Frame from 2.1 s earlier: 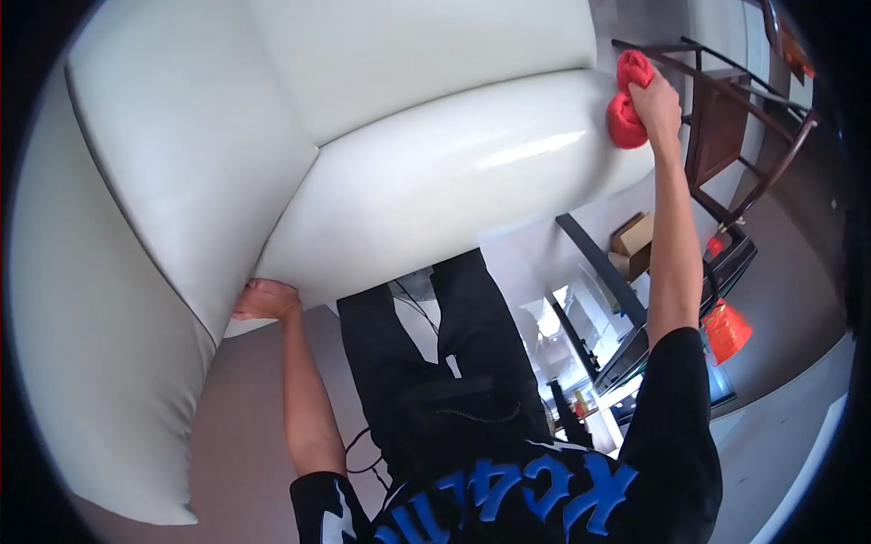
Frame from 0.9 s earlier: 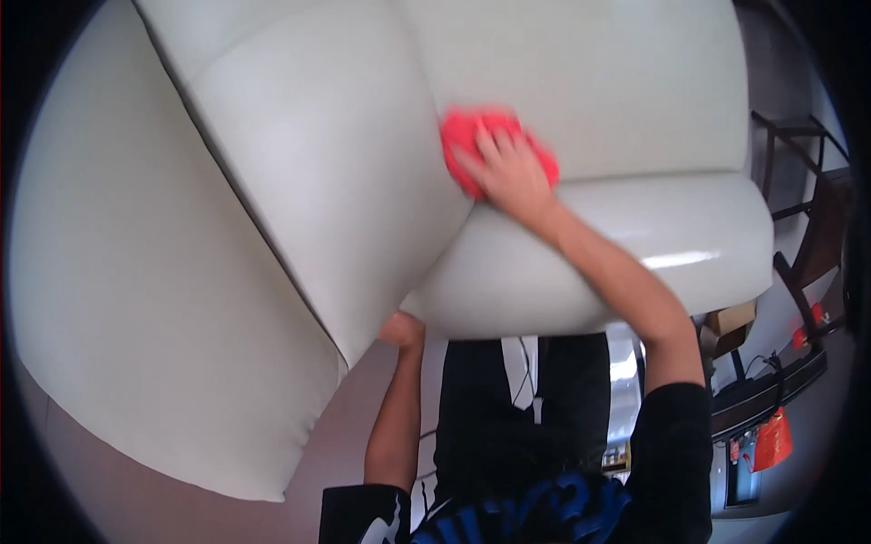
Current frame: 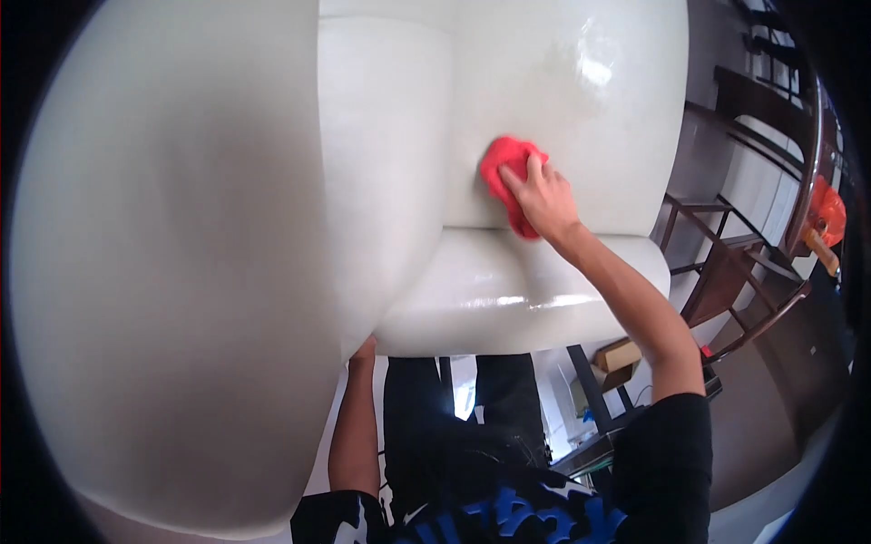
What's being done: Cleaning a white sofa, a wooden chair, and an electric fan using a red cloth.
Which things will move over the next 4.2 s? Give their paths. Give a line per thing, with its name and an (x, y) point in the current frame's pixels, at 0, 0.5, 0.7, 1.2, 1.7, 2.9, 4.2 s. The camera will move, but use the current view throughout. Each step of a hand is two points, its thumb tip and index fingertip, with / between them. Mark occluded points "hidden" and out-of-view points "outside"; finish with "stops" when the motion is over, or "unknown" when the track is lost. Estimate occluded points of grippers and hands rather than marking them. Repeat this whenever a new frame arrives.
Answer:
red cloth: (512, 177) (499, 151) (512, 58) (552, 208) (618, 221) hidden outside
left hand: (356, 315)/(337, 307) (361, 310)/(340, 300) (360, 296)/(340, 287) (342, 304)/(322, 301) (335, 307)/(332, 306) (456, 34)/outside (491, 51)/(490, 10)
right hand: (545, 115)/(552, 101) (516, 150)/(490, 140) (518, 10)/outside (571, 225)/(557, 227) (635, 235)/(623, 227) unknown

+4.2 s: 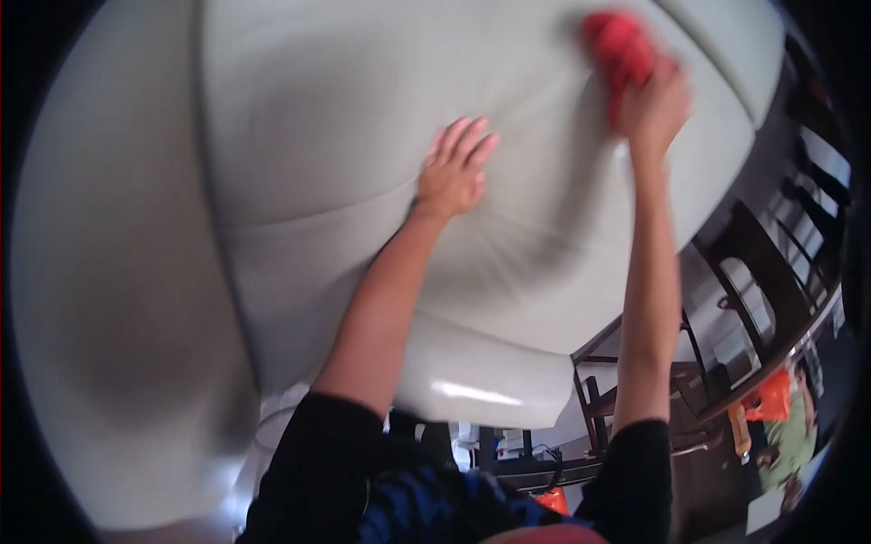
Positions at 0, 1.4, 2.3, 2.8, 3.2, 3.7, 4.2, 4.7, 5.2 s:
red cloth: (621, 57) (687, 224) (556, 401) (379, 375) (517, 404) (367, 357) (335, 410) (303, 464) (188, 438)
left hand: (478, 181)/(492, 145) (460, 157)/(472, 123) (445, 342)/(457, 320) (274, 352)/(275, 336) (261, 335)/(247, 317) (280, 339)/(271, 317) (321, 384)/(325, 376) (272, 457)/(273, 427) (150, 425)/(143, 410)
right hand: (612, 100)/(621, 77) (686, 232)/(709, 222) (557, 409)/(574, 396) (363, 384)/(361, 372) (523, 416)/(535, 408) (358, 375)/(360, 365) (334, 433)/(337, 409) (350, 484)/(340, 462) (191, 437)/(194, 440)

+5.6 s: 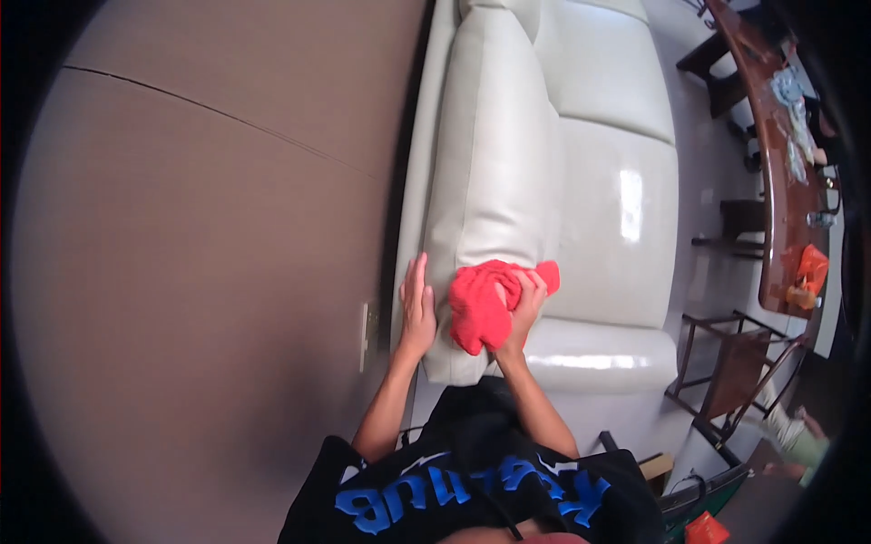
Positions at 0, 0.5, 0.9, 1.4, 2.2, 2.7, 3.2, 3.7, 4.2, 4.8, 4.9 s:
red cloth: (490, 302) (504, 18) (512, 73) (526, 321) (567, 152) (549, 276) (579, 186) (535, 231) (575, 437) (636, 376) (646, 362)
left hand: (429, 289)/(420, 259) (435, 291)/(426, 257) (432, 289)/(418, 256) (406, 256)/(404, 232) (498, 71)/(479, 50) (488, 66)/(475, 45) (493, 67)/(466, 46) (478, 60)/(469, 39) (529, 87)/(525, 79) (648, 376)/(633, 384) (650, 356)/(640, 356)
right hand: (493, 288)/(516, 271) (530, 29)/(532, 21) (539, 87)/(532, 78) (509, 323)/(531, 295) (542, 111)/(542, 115) (539, 269)/(555, 256) (560, 182)/(567, 180) (523, 242)/(537, 233) (579, 429)/(577, 434) (642, 384)/(634, 376) (653, 375)/(651, 369)

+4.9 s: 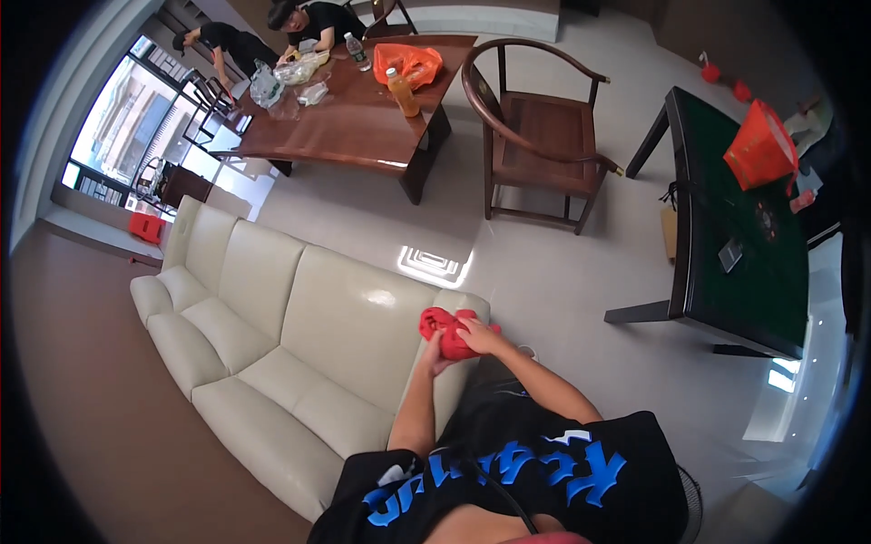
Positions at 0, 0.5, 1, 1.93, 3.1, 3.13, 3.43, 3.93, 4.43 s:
red cloth: (448, 332) (446, 359) (338, 147) (348, 97) stops
plastic bottle of tea with orange label: (401, 92) (401, 92) (395, 93) (301, 62) outside outside outside stops
white bottle cap: (392, 72) (392, 72) (378, 68) (257, 8) (270, 69) (274, 78) (300, 81) (307, 88) (321, 117)
left hand: (440, 329)/(453, 329) (443, 340)/(430, 345) (366, 152)/(344, 153) (287, 63)/(289, 59) (302, 130)/(295, 132) (310, 138)/(303, 140) (343, 143)/(339, 140) (358, 149)/(359, 145) (369, 172)/(372, 168)
right hand: (454, 332)/(458, 324) (506, 249)/(508, 241) (398, 116)/(407, 92) (308, 93)/(307, 71) (274, 34)/outside (270, 29)/outside (253, 17)/outside (240, 16)/outside (264, 26)/outside

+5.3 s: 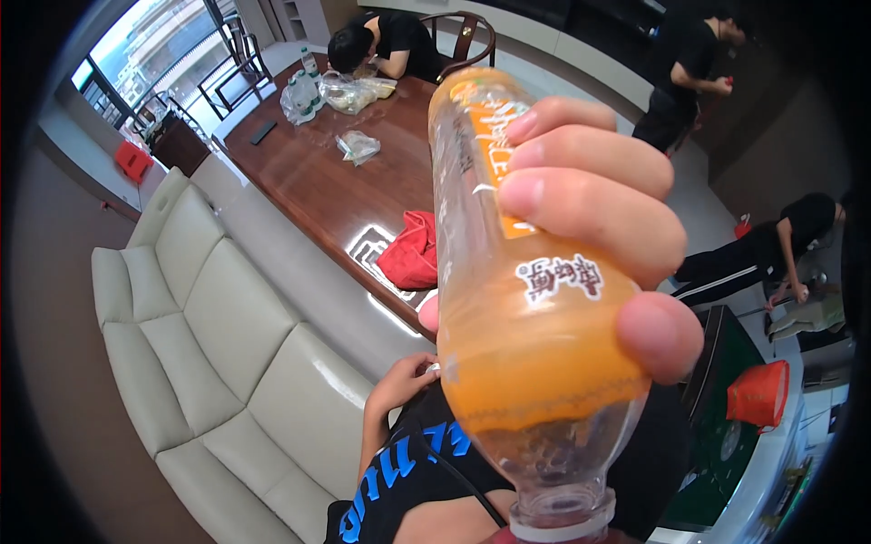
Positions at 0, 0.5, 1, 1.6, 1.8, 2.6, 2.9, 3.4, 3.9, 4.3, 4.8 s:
plastic bottle of tea with orange label: (533, 299) (608, 311) (656, 309) (665, 291) (566, 292) (484, 291) (487, 278) (500, 293) (506, 297) (505, 299) (497, 300)
white bottle cap: (434, 369) (436, 369) (438, 365) (441, 356) (439, 349) (445, 276) (453, 248) (493, 266) (503, 271) (498, 271) (487, 272)
left hand: (439, 372)/(439, 365) (442, 378)/(439, 362) (443, 374)/(444, 359) (446, 364)/(448, 348) (442, 358)/(442, 339) (457, 287)/(449, 258) (449, 247)/(457, 244) (506, 257)/(479, 269) (499, 271)/(510, 252) (493, 275)/(502, 257) (498, 273)/(480, 274)
right hand: (417, 301)/(655, 327) (366, 251)/(744, 433) (390, 242)/(769, 372) (417, 260)/(795, 348) unknown

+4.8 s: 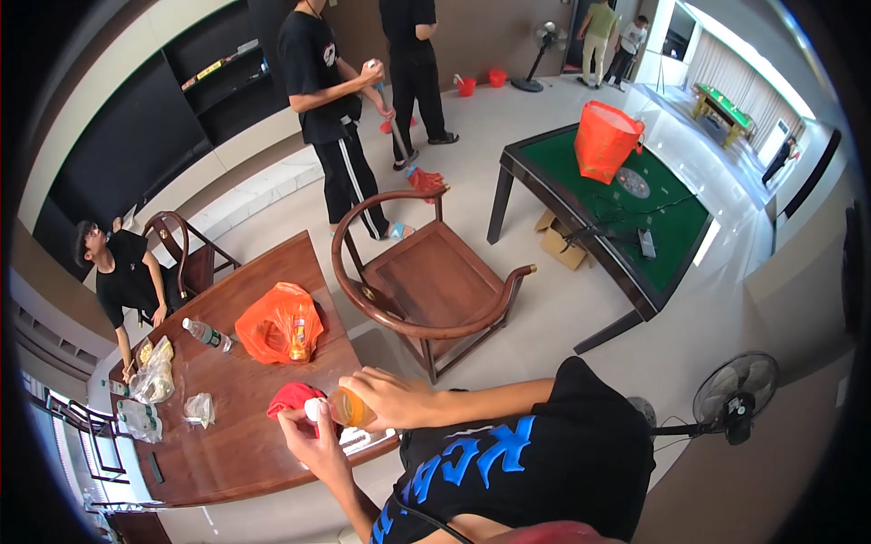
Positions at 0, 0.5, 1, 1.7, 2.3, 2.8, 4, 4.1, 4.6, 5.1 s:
plastic bottle of tea with orange label: (348, 407) (351, 410) (387, 429) (370, 402) (351, 396) (371, 375) (450, 407) (452, 412) (481, 389) (461, 386)
white bottle cap: (314, 409) (321, 410) (344, 404) (322, 404) (316, 399) (303, 418) (352, 434) (352, 433) (359, 431) (362, 438)
left hand: (319, 401)/(313, 415) (326, 414)/(325, 405) (344, 439)/(349, 439) (321, 412)/(316, 399) (317, 403)/(313, 380) (304, 409)/(307, 415) (357, 434)/(349, 427) (357, 434)/(348, 425) (367, 437)/(356, 423) (372, 446)/(356, 432)
right hand: (366, 424)/(344, 382) (366, 430)/(344, 386) (406, 450)/(343, 434) (382, 431)/(344, 394) (371, 422)/(342, 382) (376, 409)/(346, 350) (382, 349)/outside (378, 347)/outside (357, 380)/(544, 475) (388, 385)/(490, 363)

